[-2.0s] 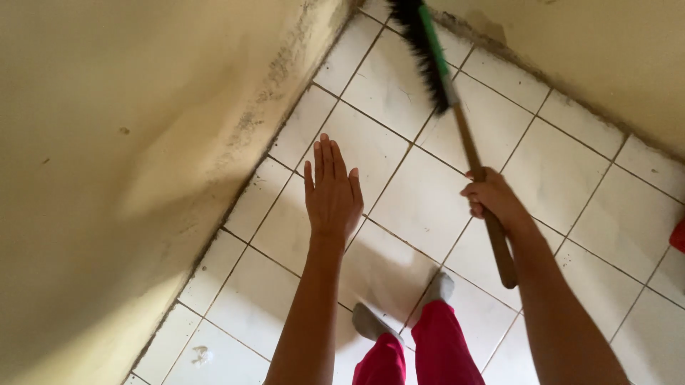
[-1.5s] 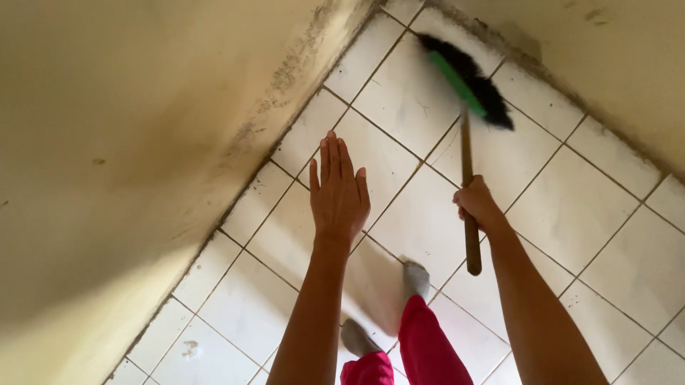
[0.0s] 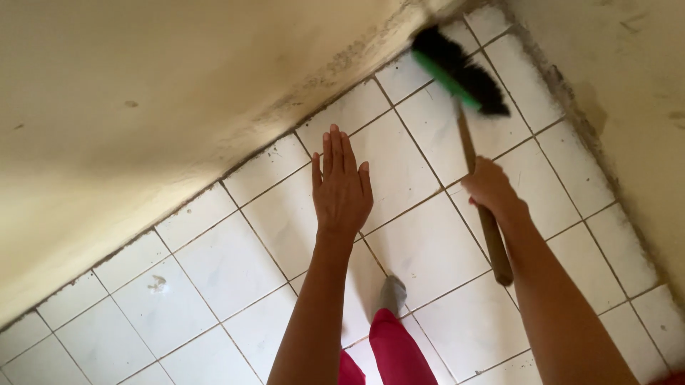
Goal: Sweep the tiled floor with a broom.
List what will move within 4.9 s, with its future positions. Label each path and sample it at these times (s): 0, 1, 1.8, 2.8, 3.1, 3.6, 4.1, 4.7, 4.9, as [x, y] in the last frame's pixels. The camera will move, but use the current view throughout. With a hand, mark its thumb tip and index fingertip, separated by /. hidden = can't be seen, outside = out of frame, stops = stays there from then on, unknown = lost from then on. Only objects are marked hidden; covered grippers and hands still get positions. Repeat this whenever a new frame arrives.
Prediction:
green broom with black bristles and wooden handle: [464, 134] [289, 253] [245, 278] [251, 308] [155, 358] outside outside outside outside
left hand: [363, 165]/[340, 135] [173, 309]/[140, 290] outside/[60, 377] outside outside outside outside outside outside
right hand: [470, 181]/[474, 173] [302, 291]/[305, 287] [261, 304]/[262, 309] [262, 330]/[264, 333] [169, 379]/[171, 382] outside outside outside outside

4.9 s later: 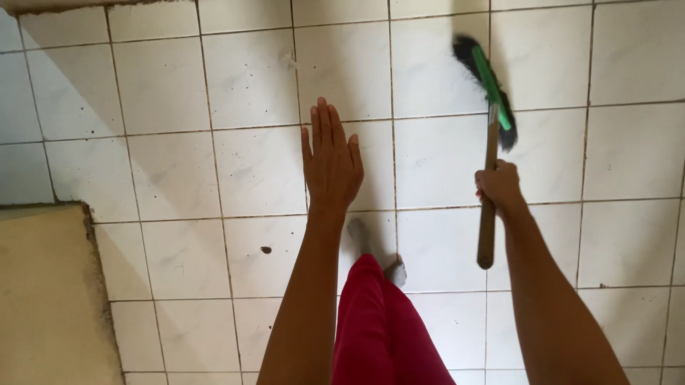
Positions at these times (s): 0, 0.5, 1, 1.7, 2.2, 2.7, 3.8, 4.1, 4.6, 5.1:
green broom with black bristles and wooden handle: [492, 139] [399, 134] [390, 153] [309, 128] [233, 159] [339, 224] [216, 229] [106, 187] [186, 229] [56, 185]
left hand: [351, 135]/[327, 103] [319, 154]/[294, 123] [247, 164]/[221, 134] [157, 148]/[131, 116] [156, 162]/[132, 132] [171, 227]/[148, 196] [46, 233]/[26, 202] [9, 216]/outside outside outside
right hand: [475, 176]/[478, 174] [408, 185]/[405, 169] [377, 181]/[379, 182] [299, 174]/[304, 164] [233, 198]/[244, 186] [322, 256]/[328, 248] [205, 249]/[207, 249] [107, 218]/[115, 212] [171, 251]/[178, 248] [58, 231]/[77, 211]

